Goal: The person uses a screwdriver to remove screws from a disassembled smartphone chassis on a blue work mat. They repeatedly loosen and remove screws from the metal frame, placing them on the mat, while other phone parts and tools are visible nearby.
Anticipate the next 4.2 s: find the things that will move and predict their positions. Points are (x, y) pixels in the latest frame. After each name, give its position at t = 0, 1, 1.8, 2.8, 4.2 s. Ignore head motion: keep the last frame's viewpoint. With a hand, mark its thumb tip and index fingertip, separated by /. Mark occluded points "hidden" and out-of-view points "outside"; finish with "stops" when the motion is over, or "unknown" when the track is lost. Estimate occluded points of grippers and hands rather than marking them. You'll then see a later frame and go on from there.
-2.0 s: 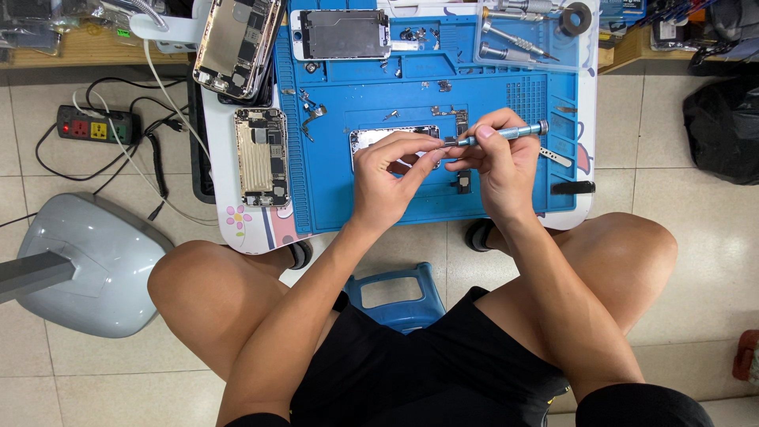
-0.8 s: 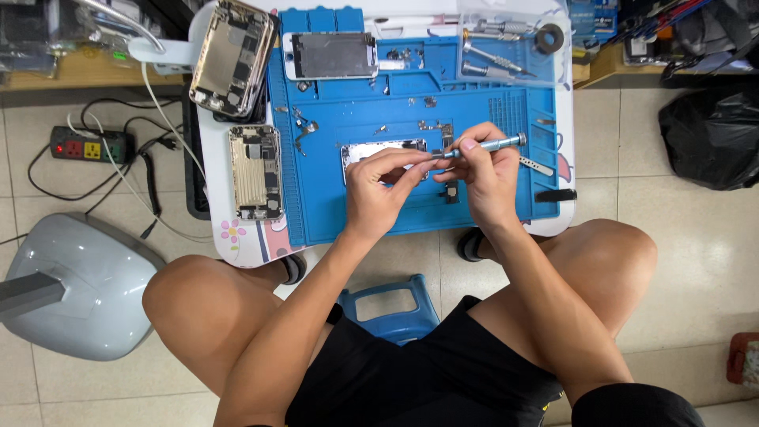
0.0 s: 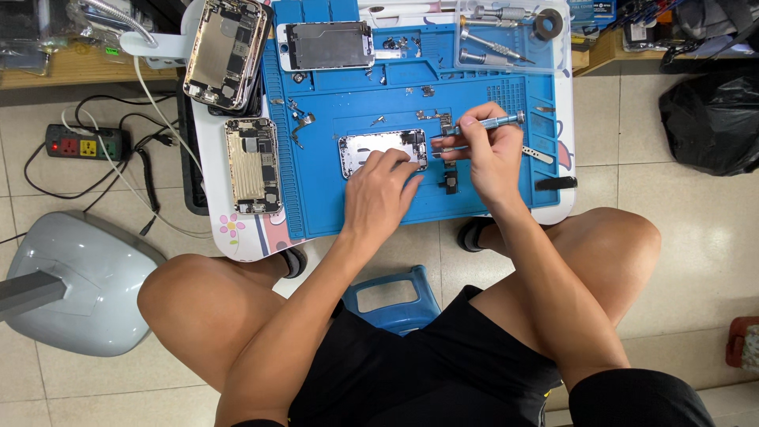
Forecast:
light blue precision screwdriver: (482, 126) (452, 123) (446, 127) (449, 134) (444, 136)
left hand: (417, 177)/(415, 170) (433, 182)/(416, 150) (434, 183)/(415, 150) (429, 185)/(418, 154) (429, 185)/(417, 157)
right hand: (467, 117)/(460, 126) (434, 118)/(441, 127) (430, 125)/(435, 130) (437, 124)/(440, 137) (426, 128)/(433, 136)

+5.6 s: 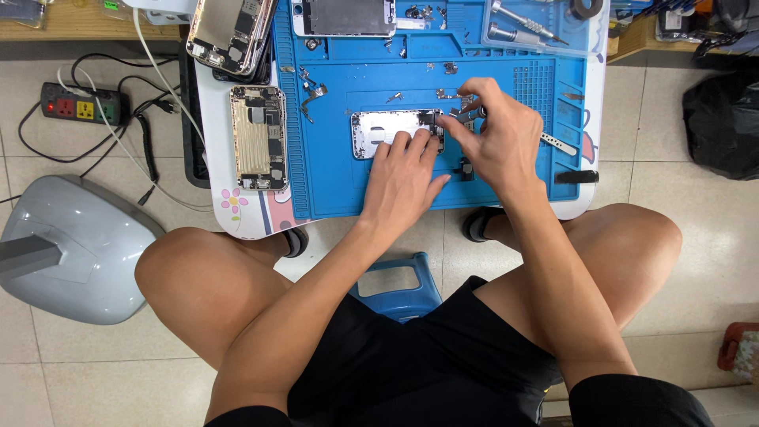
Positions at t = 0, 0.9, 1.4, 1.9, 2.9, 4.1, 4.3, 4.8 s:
light blue precision screwdriver: (470, 115) (458, 121) (456, 119) (460, 111) (459, 119) (455, 115) (451, 121) (453, 121)
right hand: (436, 115)/(462, 92) (459, 105)/(455, 107) (463, 112)/(461, 111) (458, 111)/(466, 113) (461, 116)/(464, 114) (459, 111)/(458, 114) (459, 120)/(459, 119) (467, 123)/(468, 118)

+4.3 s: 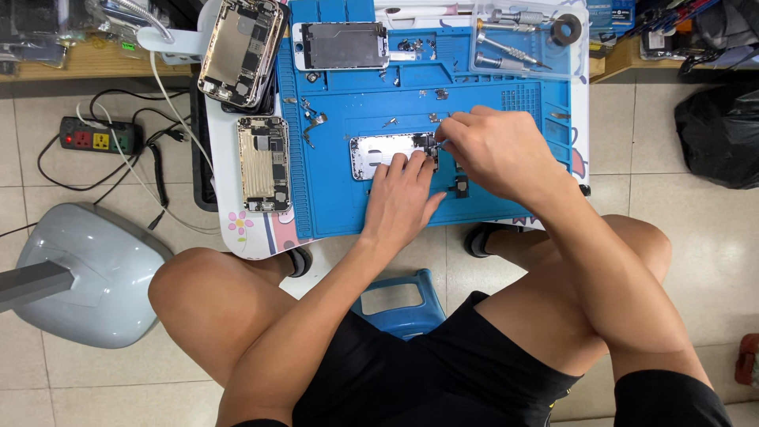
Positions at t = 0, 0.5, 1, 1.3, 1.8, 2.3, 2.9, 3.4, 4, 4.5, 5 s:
right hand: (451, 143)/(451, 141) (459, 145)/(460, 140) (459, 145)/(460, 135) (458, 143)/(455, 132) (458, 145)/(457, 138) (446, 146)/(451, 132) (434, 140)/(465, 144) (439, 140)/(461, 138) stops

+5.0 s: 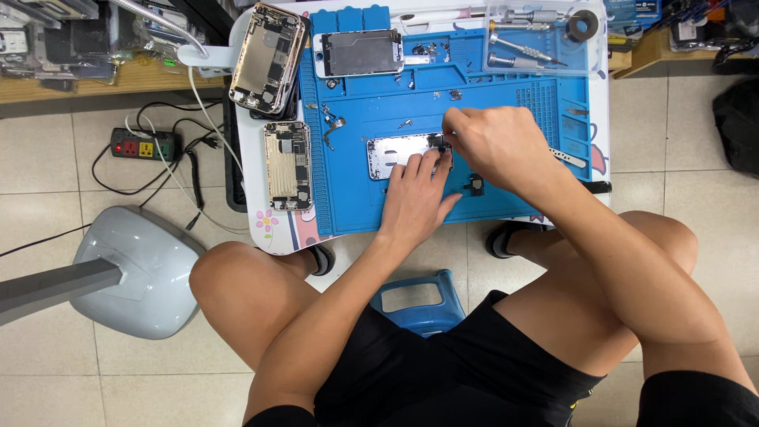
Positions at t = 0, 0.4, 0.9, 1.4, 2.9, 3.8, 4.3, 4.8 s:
light blue precision screwdriver: (452, 134) (447, 139) (451, 124) (490, 131) (541, 164) (498, 193) (476, 197) (472, 196)
left hand: (457, 195)/(448, 155) (457, 196)/(448, 158) (459, 191)/(443, 154) (462, 191)/(445, 151) (431, 199)/(433, 201) (423, 198)/(425, 197) (424, 196)/(426, 196) (428, 193)/(427, 198)
right hand: (455, 135)/(454, 131) (450, 133)/(452, 132) (449, 126)/(457, 119) (470, 121)/(472, 107) (546, 139)/(523, 150) (481, 177)/(481, 197) (457, 190)/(466, 198) (451, 188)/(460, 194)

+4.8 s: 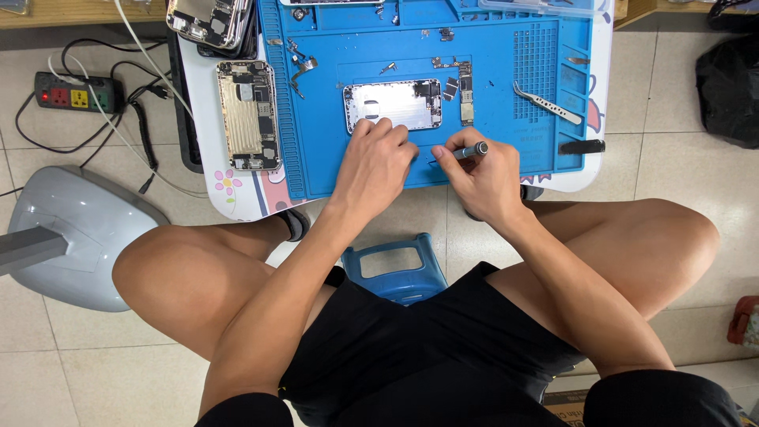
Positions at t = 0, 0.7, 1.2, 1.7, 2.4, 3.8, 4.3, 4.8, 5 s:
light blue precision screwdriver: (460, 154) (486, 135) (490, 124) (490, 120) (490, 122) (476, 94) (468, 94) stops
left hand: (412, 152)/(410, 157) (429, 164)/(427, 150) (437, 143)/(444, 129) (435, 134)/(441, 126) (433, 138)/(438, 129) (441, 148)/(427, 105) (439, 146)/(421, 106) (436, 149)/(428, 109) (436, 150)/(427, 110)
right hand: (437, 145)/(448, 153) (477, 122)/(461, 135) (491, 112)/(469, 124) (488, 105)/(471, 116) (480, 107)/(470, 117) (455, 93)/(461, 97) (449, 91)/(454, 95) stops

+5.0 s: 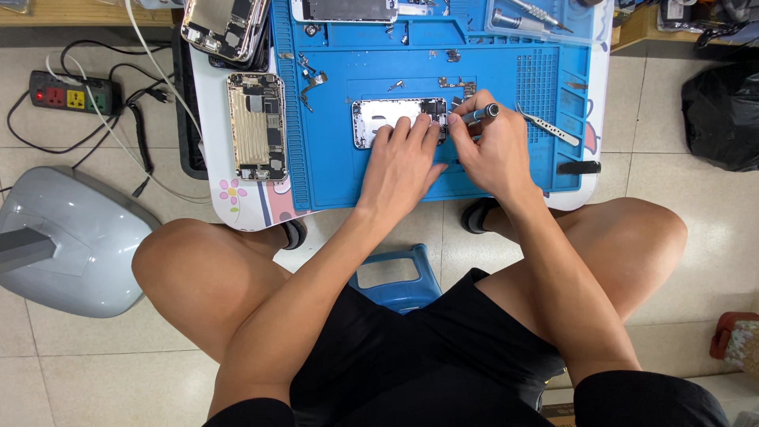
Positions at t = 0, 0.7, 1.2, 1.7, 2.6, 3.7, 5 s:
light blue precision screwdriver: (472, 116) (470, 119) (471, 118) (470, 120) (468, 114) (455, 115) (435, 110)
right hand: (453, 117)/(457, 118) (452, 117)/(457, 119) (452, 118)/(457, 120) (448, 118)/(455, 120) (458, 105)/(468, 99) (463, 106)/(459, 106) (448, 100)/(450, 111)

